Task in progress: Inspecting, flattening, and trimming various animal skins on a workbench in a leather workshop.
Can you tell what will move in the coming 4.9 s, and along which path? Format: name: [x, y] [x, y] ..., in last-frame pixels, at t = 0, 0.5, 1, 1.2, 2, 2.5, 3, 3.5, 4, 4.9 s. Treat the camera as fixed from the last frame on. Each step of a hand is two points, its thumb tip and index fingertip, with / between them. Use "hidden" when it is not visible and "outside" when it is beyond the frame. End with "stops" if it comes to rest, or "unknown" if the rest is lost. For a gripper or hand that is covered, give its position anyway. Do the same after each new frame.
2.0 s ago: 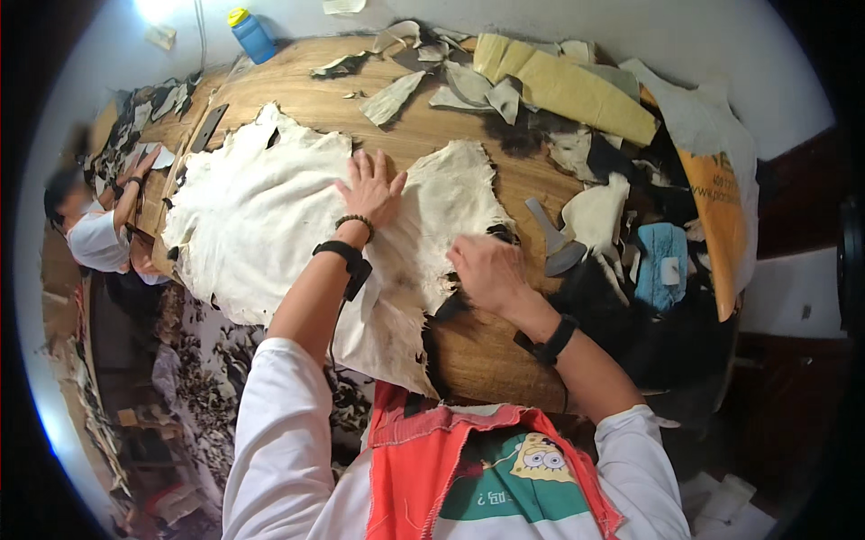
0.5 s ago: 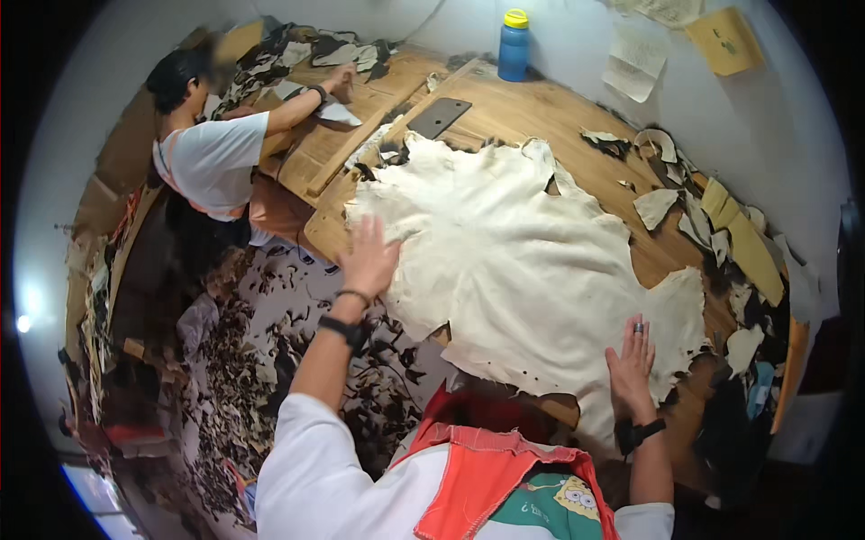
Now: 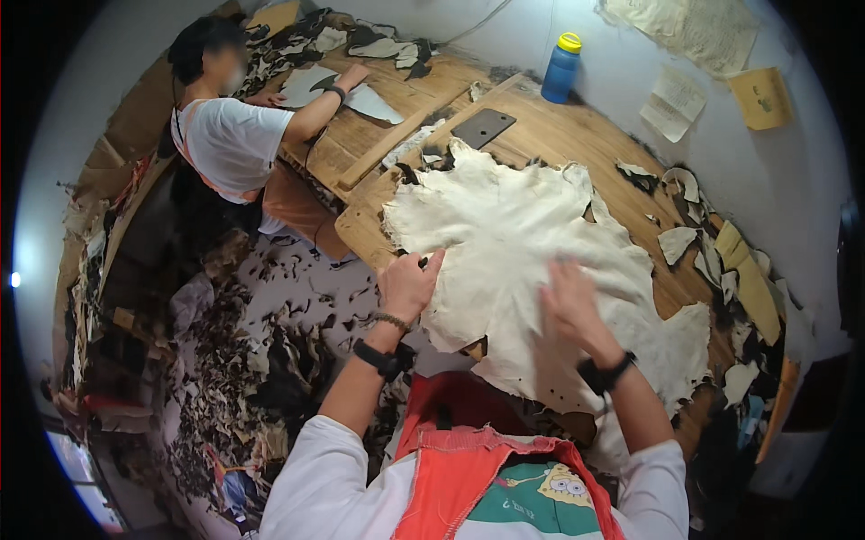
large animal hide with black fur and white underside: [534, 270] [534, 265] [531, 268] [542, 272] [552, 273] [548, 299] [559, 239] stops
left hand: [437, 255]/[421, 269] [443, 273]/[432, 287] [425, 269]/[426, 265] [449, 266]/[449, 266] [452, 179]/[452, 176] [494, 143]/[477, 123] [494, 204]/[507, 170] [503, 238]/[519, 199] [473, 250]/[495, 201] [466, 262]/[473, 220]
right hand: [544, 291]/[554, 259] [445, 209]/[470, 184] unknown

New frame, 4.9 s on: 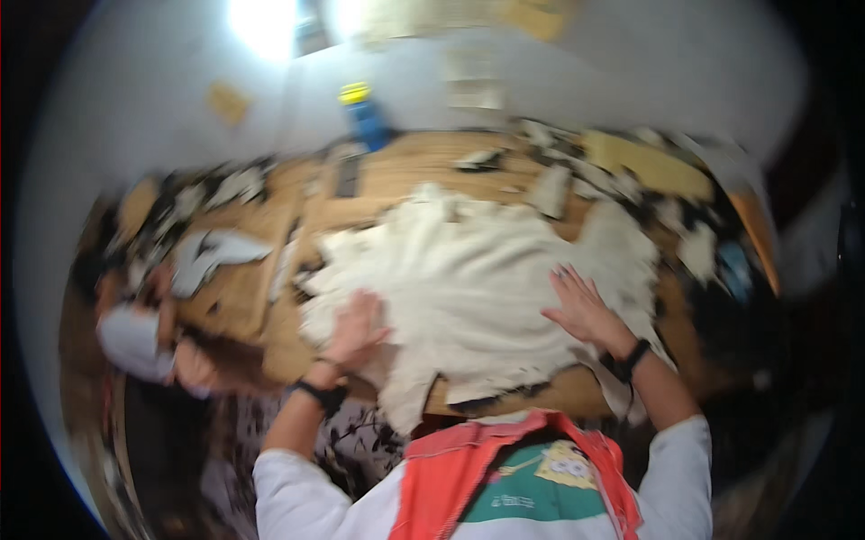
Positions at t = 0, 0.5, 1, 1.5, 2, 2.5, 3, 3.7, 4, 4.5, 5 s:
large animal hide with black fur and white underside: [480, 297] [480, 297] [480, 297] [480, 297] [480, 297] [480, 297] [480, 297] [480, 297] [480, 297] [480, 297] [510, 253]
left hand: [394, 330]/[381, 292] [434, 335]/[413, 294] [425, 344]/[408, 302] [423, 346]/[406, 306] [425, 345]/[409, 306] [430, 338]/[414, 297] [415, 346]/[401, 304] [466, 369]/[484, 323] [505, 310]/[519, 277] [498, 236]/[497, 197] [493, 217]/[476, 209]
right hand: [549, 314]/[560, 274] [423, 298]/[407, 288] [448, 263]/[426, 273] [444, 270]/[425, 277] [444, 272]/[426, 276] [450, 268]/[433, 268] [495, 322]/[493, 279] [541, 369]/[554, 320] [509, 310]/[521, 273] [530, 246]/[548, 211] [545, 224]/[559, 227]

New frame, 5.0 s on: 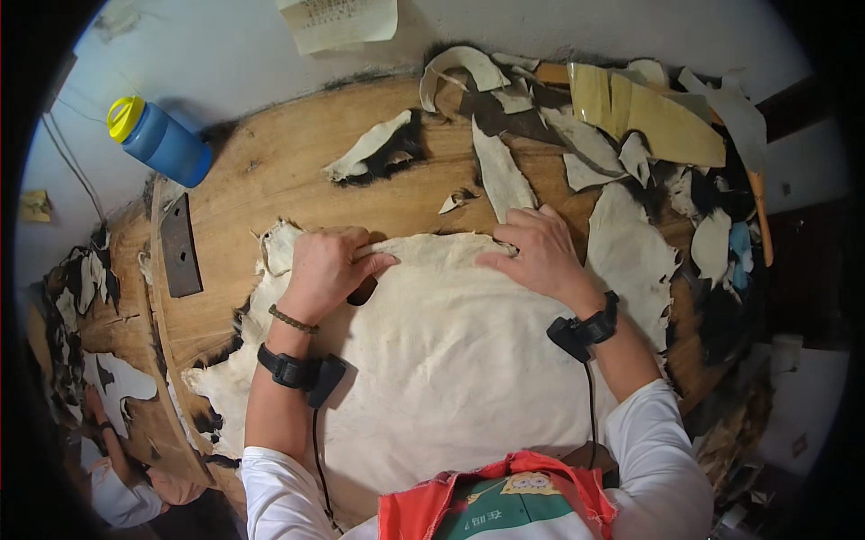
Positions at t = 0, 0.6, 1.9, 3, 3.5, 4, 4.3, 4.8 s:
large animal hide with black fur and white underside: [446, 351] [466, 351] [456, 369] [456, 369] [431, 377] [432, 361] [435, 377] [442, 386]
left hand: [393, 266]/[358, 260] [372, 252]/[352, 254] [418, 367]/[411, 308] [338, 516]/[333, 507] [331, 495]/[326, 489] [341, 473]/[342, 475] [342, 487]/[343, 483] [364, 424]/[324, 389]
right hand: [485, 252]/[508, 246] [494, 235]/[512, 237] [618, 372]/[653, 339] [585, 430]/[597, 402] [384, 481]/[369, 450] [316, 430]/[303, 389] [316, 439]/[302, 395] [420, 520]/[402, 521]

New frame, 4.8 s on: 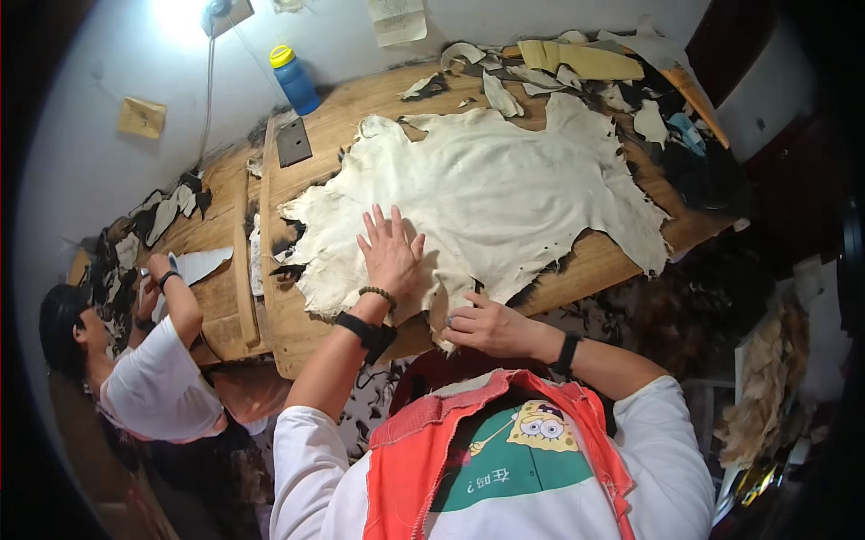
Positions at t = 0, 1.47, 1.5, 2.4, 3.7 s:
large animal hide with black fur and white underside: [473, 202] [497, 202] [497, 202] [500, 190] [476, 172]
left hand: [419, 239]/[391, 213] [471, 257]/[449, 216] [469, 258]/[446, 218] [391, 302]/[401, 281] [311, 160]/[318, 166]
right hand: [467, 335]/[449, 332] [581, 217]/[593, 181] [580, 218]/[591, 183] [661, 217]/[644, 220] [564, 111]/[562, 124]

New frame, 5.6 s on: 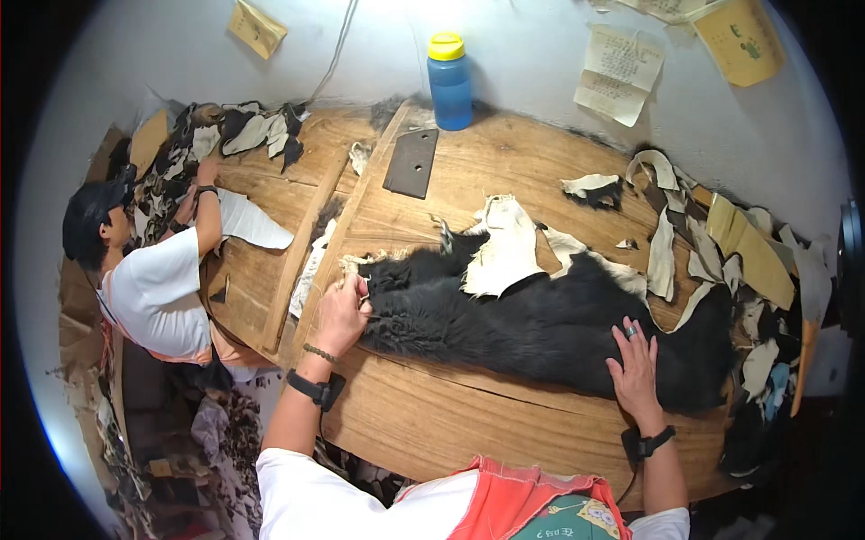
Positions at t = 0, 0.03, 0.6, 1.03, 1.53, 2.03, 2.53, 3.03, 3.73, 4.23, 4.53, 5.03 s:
large animal hide with black fur and white underside: [534, 317] [534, 318] [530, 324] [583, 331] [583, 331] [563, 329] [592, 310] [586, 304] [617, 330] [599, 379] [599, 379] [593, 359]
left hand: [362, 304]/[359, 294] [362, 304]/[360, 294] [353, 314]/[352, 298] [432, 346]/[441, 303] [436, 342]/[435, 300] [404, 287]/[384, 251] [454, 246]/[431, 239] [493, 264]/[528, 226] [427, 397]/[458, 392] [402, 440]/[423, 437] [437, 358]/[428, 312] [418, 363]/[406, 318]
right hand: [610, 361]/[617, 331] [610, 361]/[616, 329] [612, 361]/[618, 326] [461, 360]/[484, 311] [616, 361]/[643, 324] [700, 344]/[726, 340] [720, 343]/[734, 336] [710, 310]/[723, 297] [741, 421]/[744, 419] [683, 489]/[687, 489] [657, 456]/[675, 436] [667, 473]/[666, 465]

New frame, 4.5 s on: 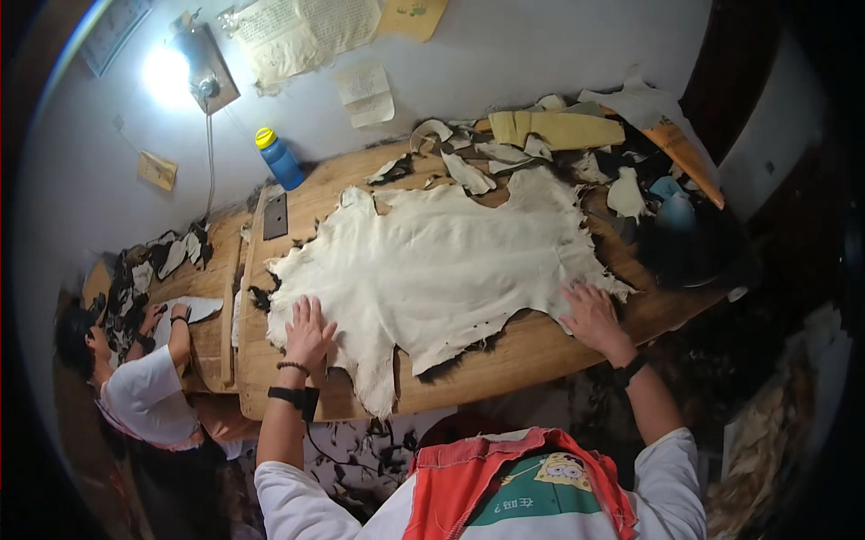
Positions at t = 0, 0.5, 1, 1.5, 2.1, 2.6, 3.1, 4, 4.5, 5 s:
large animal hide with black fur and white underside: [439, 270] [447, 273] [458, 279] [458, 279] [437, 281] [456, 266] [466, 273] [449, 269] stops
flat gray metal knife: [607, 218] [607, 218] [607, 218] [595, 209] [587, 209] [604, 251] [581, 261] [484, 179] [543, 109] [549, 105]
left hand: [335, 329]/[315, 300] [329, 344]/[308, 316] [325, 350]/[306, 324] [344, 370]/[316, 359] [274, 341]/[278, 344] [418, 293]/[421, 268] [426, 308]/[426, 289] [343, 369]/[316, 350] [349, 389]/[316, 369] [342, 400]/[314, 381]
right hand: [572, 313]/[572, 286] [604, 324]/[600, 319] [599, 234]/[596, 225] [601, 223]/[599, 215] [592, 221]/[593, 213] [605, 262]/[608, 257] [581, 272]/[592, 268] [496, 188]/[497, 187] [554, 116]/[553, 116] [560, 115]/[560, 111]

